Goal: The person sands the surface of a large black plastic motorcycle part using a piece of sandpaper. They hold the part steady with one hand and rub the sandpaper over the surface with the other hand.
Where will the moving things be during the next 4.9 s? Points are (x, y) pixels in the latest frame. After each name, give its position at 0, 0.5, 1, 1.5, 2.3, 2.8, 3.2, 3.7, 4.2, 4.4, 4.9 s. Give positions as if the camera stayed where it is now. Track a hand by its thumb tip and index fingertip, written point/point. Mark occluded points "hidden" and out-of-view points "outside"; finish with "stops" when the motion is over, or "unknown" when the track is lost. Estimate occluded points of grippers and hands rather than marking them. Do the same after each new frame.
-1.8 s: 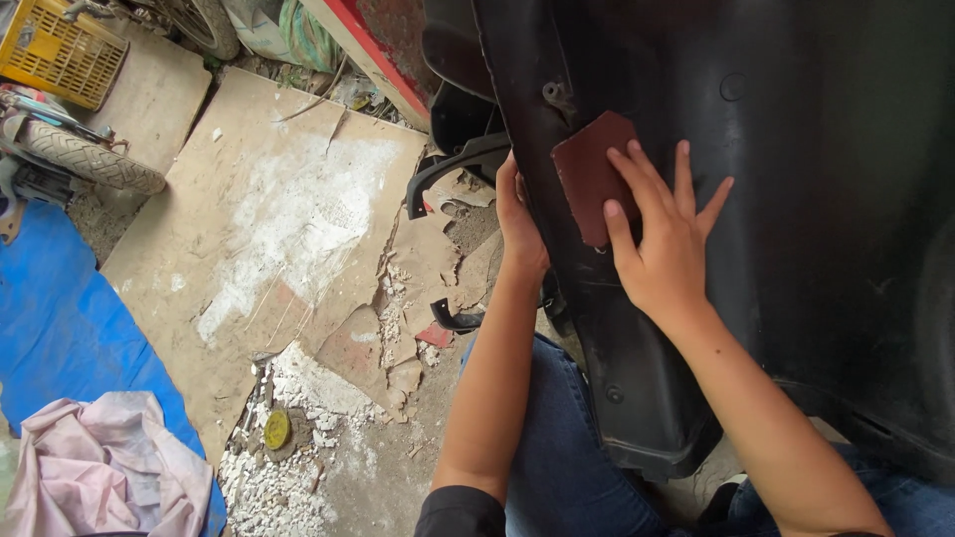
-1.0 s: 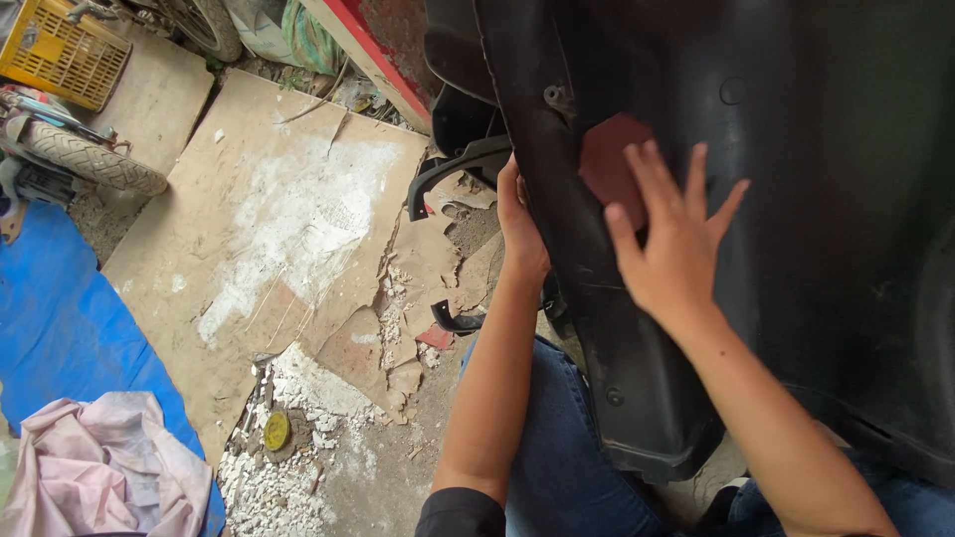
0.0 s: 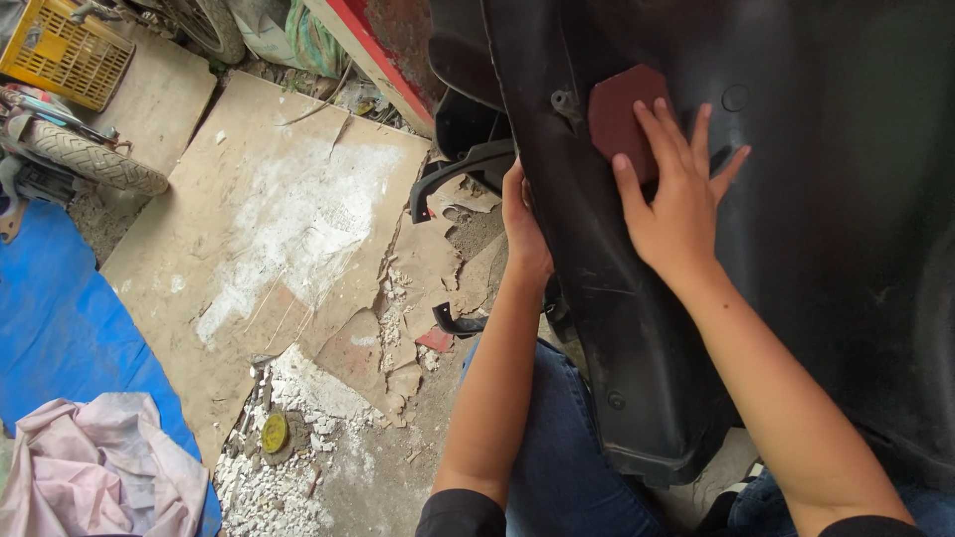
reddish-brown piece of sandpaper: (630, 122) (664, 117) (646, 140) (648, 145) (661, 137) (635, 161) (619, 183) (611, 216) (610, 224) (602, 245) (630, 278)
right hand: (617, 160)/(642, 105) (645, 161)/(676, 111) (636, 175)/(667, 127) (641, 183)/(660, 142) (648, 183)/(664, 147) (633, 197)/(654, 163) (625, 219)/(637, 182) (614, 257)/(628, 212) (648, 270)/(617, 217) (619, 290)/(611, 225) (622, 324)/(628, 258)

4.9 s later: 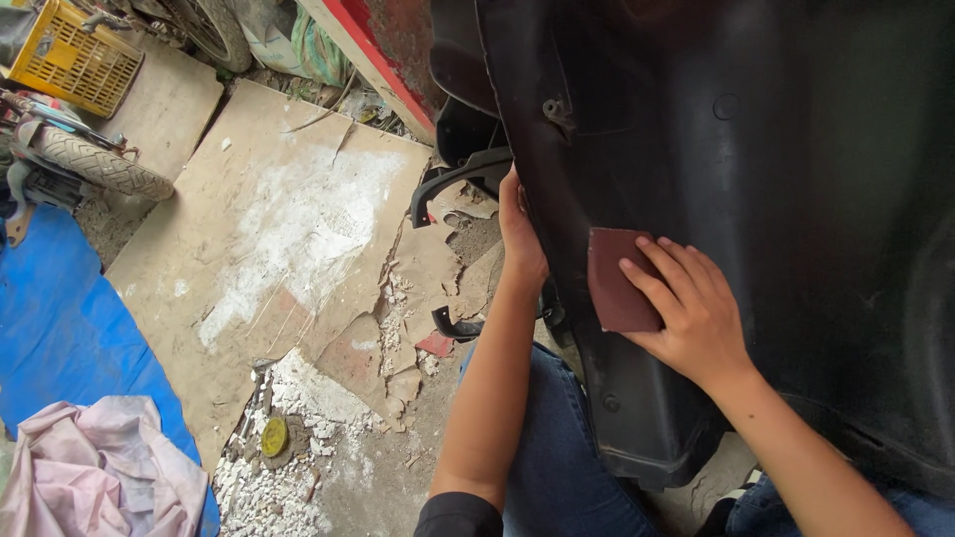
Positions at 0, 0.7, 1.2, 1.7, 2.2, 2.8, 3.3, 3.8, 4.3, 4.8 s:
reddish-brown piece of sandpaper: (624, 280) (647, 314) (641, 325) (624, 323) (561, 239) (554, 276) (547, 275) (557, 273) (543, 289) (553, 282)
large black plastic motorcycle panel: (777, 218) (779, 219) (779, 219) (781, 220) (780, 239) (755, 231) (749, 229) stops
left hand: (515, 166)/(547, 155) (515, 166)/(548, 157) (517, 166)/(552, 160) (508, 157)/(528, 123) (521, 160)/(523, 90) (508, 157)/(507, 84) stops
right hand: (617, 327)/(621, 261) (649, 358)/(650, 298) (687, 362)/(650, 305) (612, 359)/(637, 303) (549, 283)/(556, 216) (543, 310)/(543, 271) (539, 291)/(562, 235) (533, 289)/(564, 256) (527, 305)/(544, 281) (534, 283)/(584, 225)

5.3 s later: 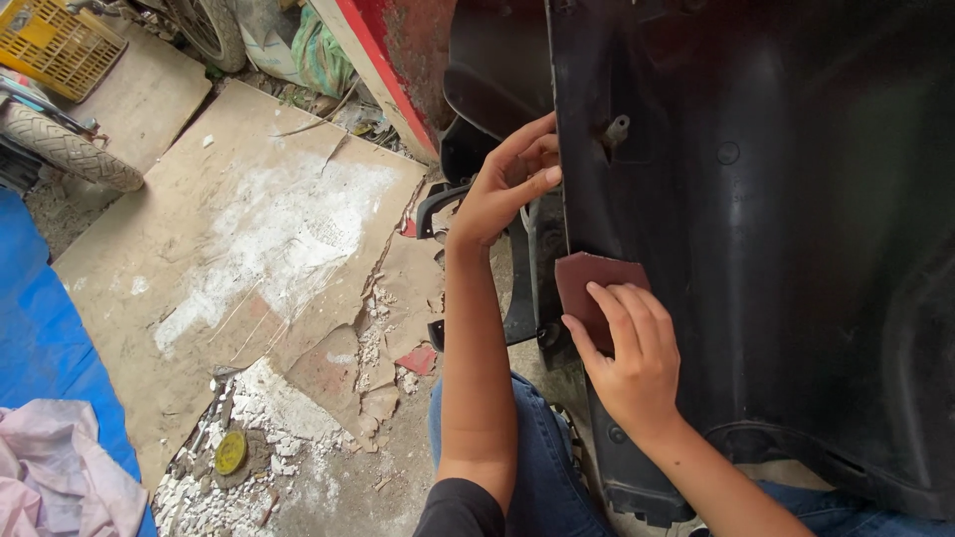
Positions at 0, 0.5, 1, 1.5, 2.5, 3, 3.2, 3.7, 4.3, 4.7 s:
reddish-brown piece of sandpaper: (600, 300) (591, 247) (593, 258) (599, 287) (589, 272) (585, 281) (593, 320) (598, 312) (591, 272) (582, 273)
right hand: (569, 317)/(597, 285) (566, 271)/(582, 228) (559, 278)/(573, 234) (575, 301)/(593, 265) (566, 285)/(585, 247) (565, 290)/(589, 248) (568, 332)/(615, 281) (565, 341)/(654, 270) (565, 311)/(657, 228) (562, 317)/(586, 261)

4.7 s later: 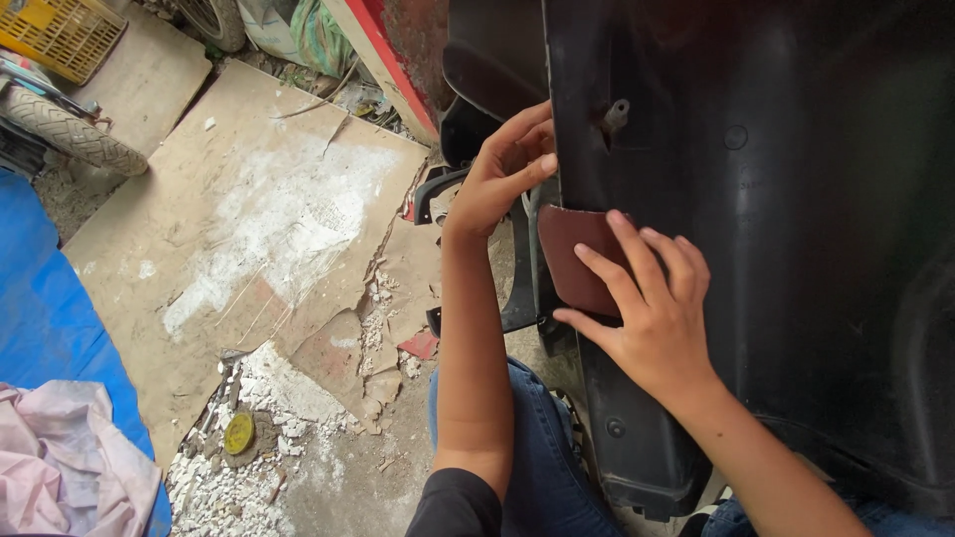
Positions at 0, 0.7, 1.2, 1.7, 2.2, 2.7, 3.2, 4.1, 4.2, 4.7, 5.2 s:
reddish-brown piece of sandpaper: (583, 260) (577, 283) (575, 263) (584, 334) (590, 281) (589, 287) (559, 308) (551, 298) (548, 278) (564, 261) (552, 315)
large black plastic motorcycle panel: (786, 249) (785, 250) (782, 250) (781, 248) (779, 249) (784, 255) (780, 253) (763, 249) (756, 251) (739, 248) (729, 252)
left hand: (554, 162)/(562, 100) (554, 165)/(563, 104) (555, 164)/(562, 103) (550, 162)/(558, 100) (545, 162)/(552, 100) (556, 176)/(548, 95) (552, 179)/(535, 85) (544, 151)/(533, 76) (542, 141)/(533, 76) (535, 133)/(530, 78) (539, 134)/(531, 76)
right hand: (563, 305)/(587, 248) (593, 342)/(579, 265) (576, 327)/(578, 245) (600, 385)/(588, 317) (606, 347)/(594, 286) (609, 333)/(596, 271) (587, 349)/(571, 285) (580, 329)/(553, 272) (577, 329)/(540, 276) (557, 324)/(528, 251) (560, 369)/(525, 296)

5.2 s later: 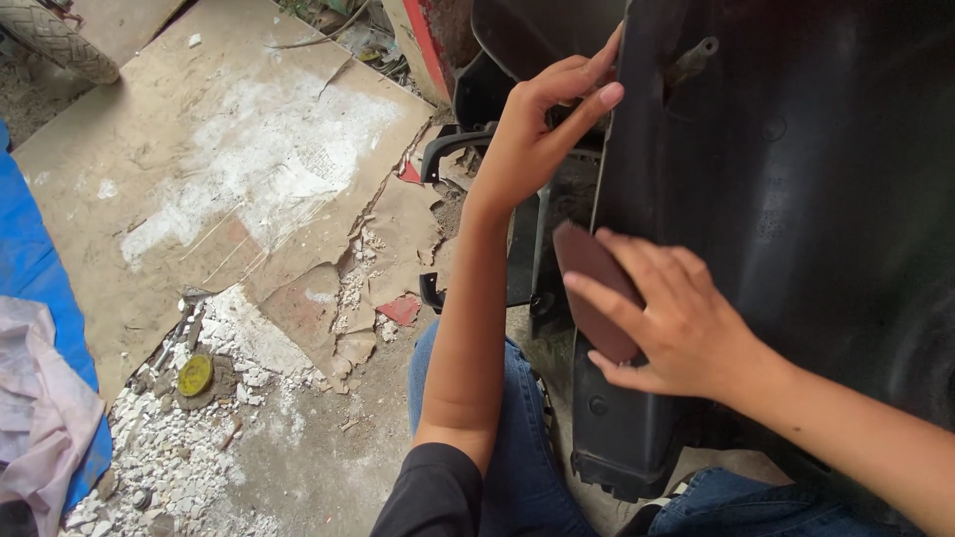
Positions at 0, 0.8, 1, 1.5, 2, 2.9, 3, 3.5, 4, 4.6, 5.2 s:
reddish-brown piece of sandpaper: (597, 292) (584, 286) (585, 270) (585, 329) (606, 237) (615, 215) (607, 196) (584, 129) (566, 56) outside outside
large black plastic motorcycle panel: (807, 245) (802, 244) (804, 244) (798, 244) (796, 246) (819, 250) (816, 246) (798, 191) (805, 182) (752, 179) (750, 171)
left hand: (617, 96)/(623, 29) (612, 89)/(612, 33) (614, 91)/(614, 35) (608, 95)/(611, 33) (608, 94)/(611, 36) (597, 204)/(592, 173) (595, 198)/(591, 173) (577, 126)/(566, 108) (565, 54)/(548, 58) outside outside
right hand: (593, 351)/(575, 268) (577, 328)/(593, 253) (590, 308)/(547, 282) (589, 307)/(584, 291) (615, 188)/(600, 186) (620, 183)/(588, 144) (646, 183)/(618, 117) outside outside outside/(943, 211) outside/(936, 200)

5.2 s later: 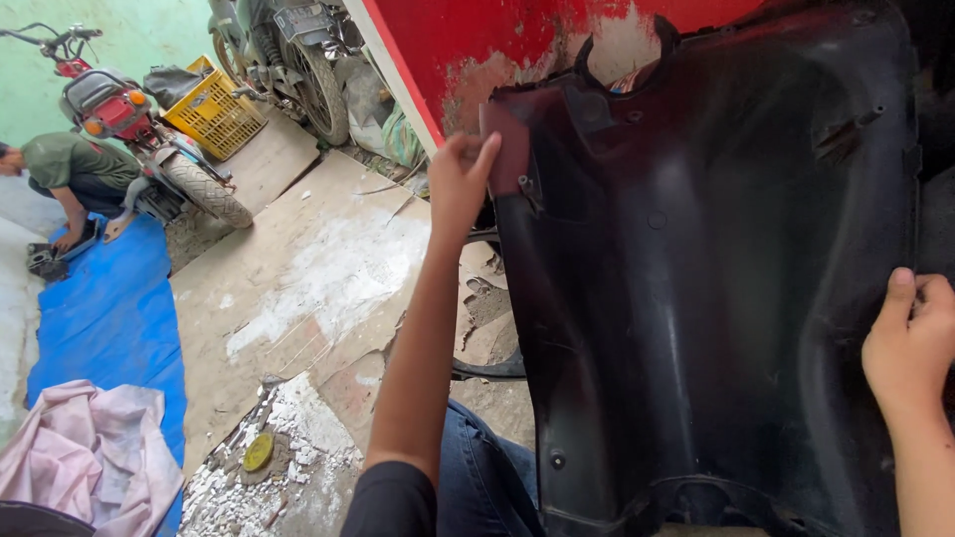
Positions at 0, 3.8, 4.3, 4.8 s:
reddish-brown piece of sandpaper: (504, 149) (561, 426) (597, 422) (602, 406)
large black plastic motorcycle panel: (704, 279) hidden hidden (736, 302)
left hand: (495, 139)/(485, 150) (554, 450)/(542, 432) (600, 429)/(570, 409) (621, 413)/(579, 367)

